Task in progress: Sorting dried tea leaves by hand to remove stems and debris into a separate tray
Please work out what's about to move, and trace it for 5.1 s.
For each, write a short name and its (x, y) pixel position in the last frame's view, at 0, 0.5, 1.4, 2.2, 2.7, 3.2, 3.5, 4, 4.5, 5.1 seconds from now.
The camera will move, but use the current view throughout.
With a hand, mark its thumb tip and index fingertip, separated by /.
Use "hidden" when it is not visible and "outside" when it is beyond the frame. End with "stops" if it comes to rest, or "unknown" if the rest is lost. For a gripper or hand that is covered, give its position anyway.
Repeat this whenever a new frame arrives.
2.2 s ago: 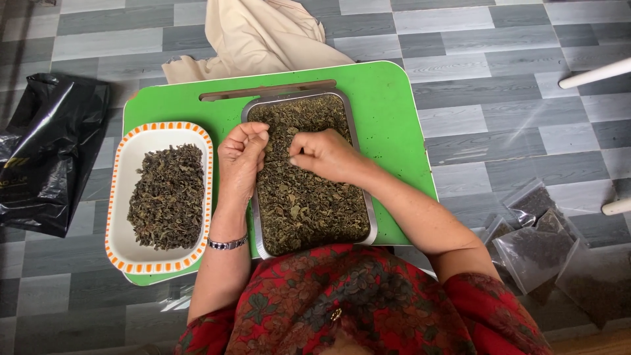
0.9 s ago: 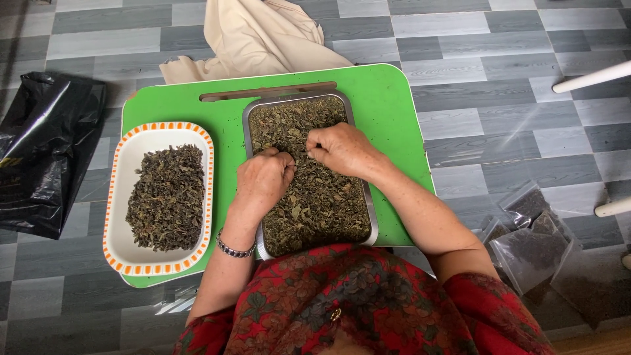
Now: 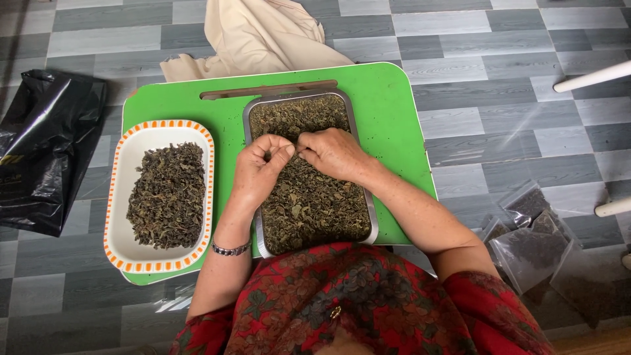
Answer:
small bunch of dried tea leaves and stems: hidden (327, 134) hidden hidden hidden hidden hidden (338, 136) (338, 143) (338, 152)
left hand: (293, 148)/(293, 149) (284, 147)/(287, 139) (283, 143)/(283, 137) (292, 148)/(293, 141) (290, 154)/(294, 152) (290, 156)/(294, 153) (293, 159)/(298, 157) (296, 180)/(299, 172) (301, 182)/(304, 179) (284, 148)/(288, 152)
right hand: (305, 152)/(301, 154) (322, 110)/(316, 126) (317, 149)/(314, 156) (315, 173)/(318, 175) (318, 145)/(319, 150) (316, 177)/(321, 180) (317, 163)/(320, 171) (333, 118)/(327, 126) (326, 191)/(319, 187) (313, 170)/(314, 170)

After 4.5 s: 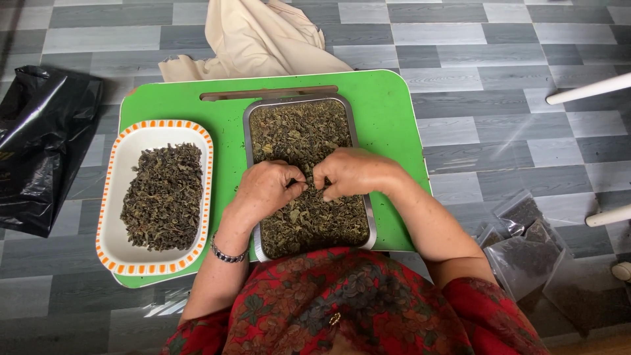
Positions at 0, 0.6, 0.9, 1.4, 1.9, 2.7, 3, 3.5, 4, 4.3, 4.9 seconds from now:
small bunch of dried tea leaves and stems: (339, 148) (339, 157) (339, 161) hidden hidden hidden hidden hidden hidden hidden hidden
left hand: (301, 186)/(303, 183) (285, 151)/(289, 156) (272, 154)/(279, 150) (292, 154)/(294, 148) (298, 164)/(299, 160) (299, 164)/(296, 166) (296, 163)/(296, 164) (277, 138)/(282, 139) (269, 134)/(274, 137) (279, 141)/(283, 141) (286, 143)/(288, 140)
right hand: (326, 195)/(319, 191) (314, 174)/(314, 173) (317, 155)/(316, 162) (323, 202)/(320, 196) (322, 150)/(320, 152) (324, 136)/(321, 144) (326, 139)/(320, 142) (314, 141)/(308, 137) (308, 148)/(303, 149) (311, 144)/(308, 147) (310, 159)/(307, 163)

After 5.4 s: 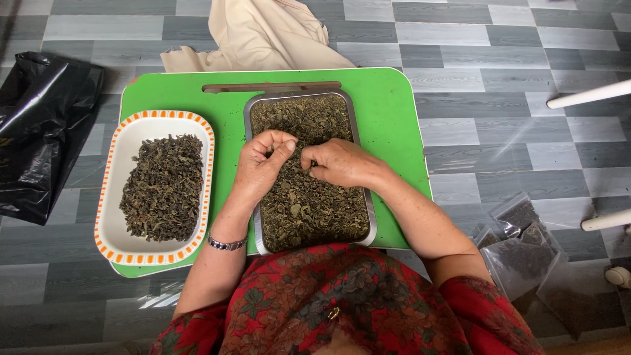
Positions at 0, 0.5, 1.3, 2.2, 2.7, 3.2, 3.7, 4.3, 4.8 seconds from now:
left hand: (294, 141)/(296, 138) (291, 142)/(294, 139) (273, 179)/(276, 178) (264, 130)/(266, 139) (265, 132)/(267, 141) (274, 138)/(267, 142) (270, 135)/(272, 139) (264, 132)/(278, 138) (255, 131)/(282, 136)
right hand: (312, 171)/(306, 172) (313, 154)/(312, 158) (320, 135)/(318, 134) (298, 165)/(294, 169) (300, 164)/(295, 168) (306, 152)/(302, 151) (306, 166)/(303, 171) (308, 147)/(306, 150) (315, 128)/(319, 153)

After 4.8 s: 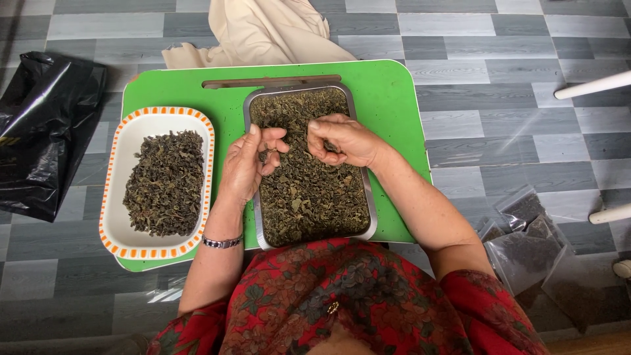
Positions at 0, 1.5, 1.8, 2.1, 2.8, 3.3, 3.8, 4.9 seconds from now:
small bunch of dried tea leaves and stems: (263, 156) hidden hidden hidden hidden (270, 145) (256, 150) hidden
small bunch of dried tea leaves and stems: (330, 147) hidden hidden hidden (329, 130) hidden hidden hidden
left hand: (254, 127)/(281, 132) (272, 136)/(273, 130) (277, 136)/(278, 131) (280, 165)/(280, 162) (286, 163)/(287, 163) (269, 126)/(275, 128) (261, 132)/(267, 128) (267, 130)/(273, 126)
right hand: (313, 123)/(317, 147) (299, 164)/(288, 162) (301, 158)/(292, 160) (309, 132)/(306, 139) (324, 114)/(315, 119) (295, 153)/(293, 154) (302, 150)/(297, 153) (289, 166)/(284, 160)

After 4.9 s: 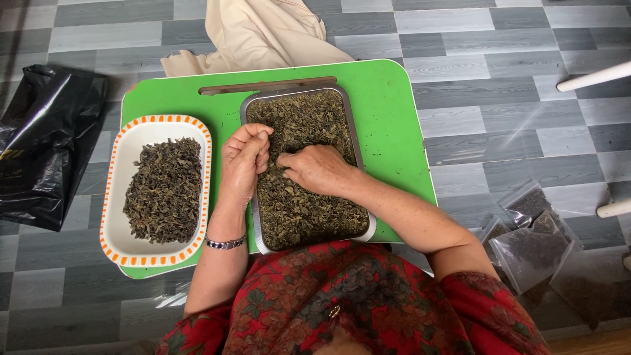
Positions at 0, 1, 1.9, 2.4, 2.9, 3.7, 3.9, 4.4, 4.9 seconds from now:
left hand: (263, 134)/(269, 130) (277, 140)/(277, 136) (293, 156)/(293, 145) (283, 139)/(287, 136) (282, 145)/(286, 142) (293, 154)/(300, 147) (300, 163)/(305, 152) (296, 156)/(299, 152) (294, 132)/(295, 132)
right hand: (287, 170)/(282, 163) (316, 151)/(303, 147) (315, 154)/(306, 140) (322, 131)/(319, 130) (302, 164)/(303, 157) (317, 118)/(314, 126) (320, 124)/(316, 126) (315, 146)/(312, 153) (313, 152)/(300, 154)

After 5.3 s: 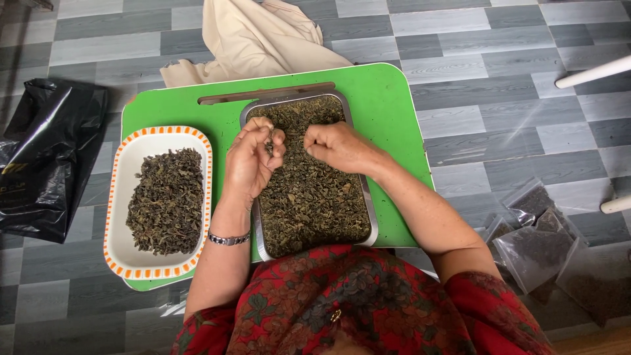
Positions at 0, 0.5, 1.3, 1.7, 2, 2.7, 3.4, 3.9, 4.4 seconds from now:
left hand: (267, 130)/(270, 127) (271, 132)/(274, 125) (291, 146)/(295, 147) (289, 136)/(291, 137) (291, 136)/(292, 135) (269, 132)/(275, 127) (293, 136)/(295, 133) (297, 147)/(300, 142) (288, 147)/(290, 141)
right hand: (311, 149)/(307, 151) (310, 151)/(307, 152) (311, 142)/(309, 149) (310, 160)/(297, 153) (311, 160)/(299, 156) (327, 114)/(319, 123) (329, 166)/(322, 162) (329, 122)/(324, 126) (323, 149)/(314, 149)

